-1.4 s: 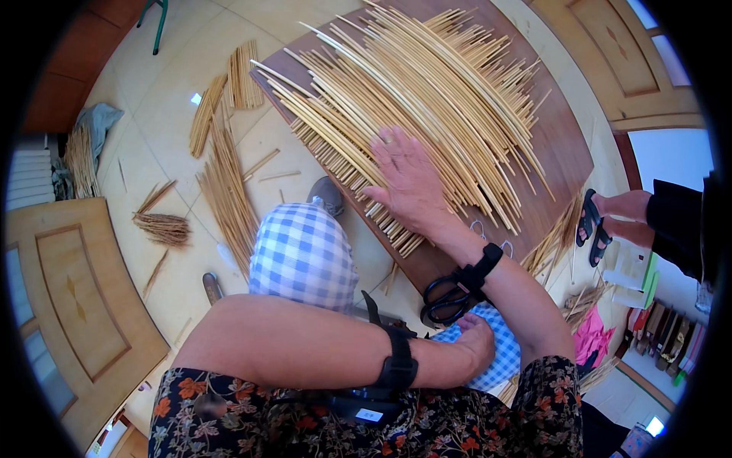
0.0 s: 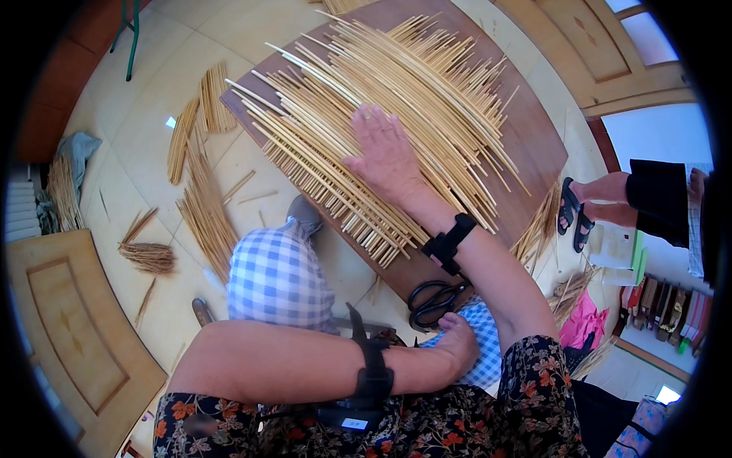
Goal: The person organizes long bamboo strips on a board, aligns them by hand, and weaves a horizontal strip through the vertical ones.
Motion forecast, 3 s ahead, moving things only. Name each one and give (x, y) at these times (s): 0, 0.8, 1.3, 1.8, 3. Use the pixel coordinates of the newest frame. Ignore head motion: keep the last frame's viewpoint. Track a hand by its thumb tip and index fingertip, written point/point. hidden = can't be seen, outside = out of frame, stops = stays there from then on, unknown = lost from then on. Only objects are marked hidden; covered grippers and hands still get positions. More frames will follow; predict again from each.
right hand: (341, 161)/(354, 113) (368, 142)/(386, 99) unknown

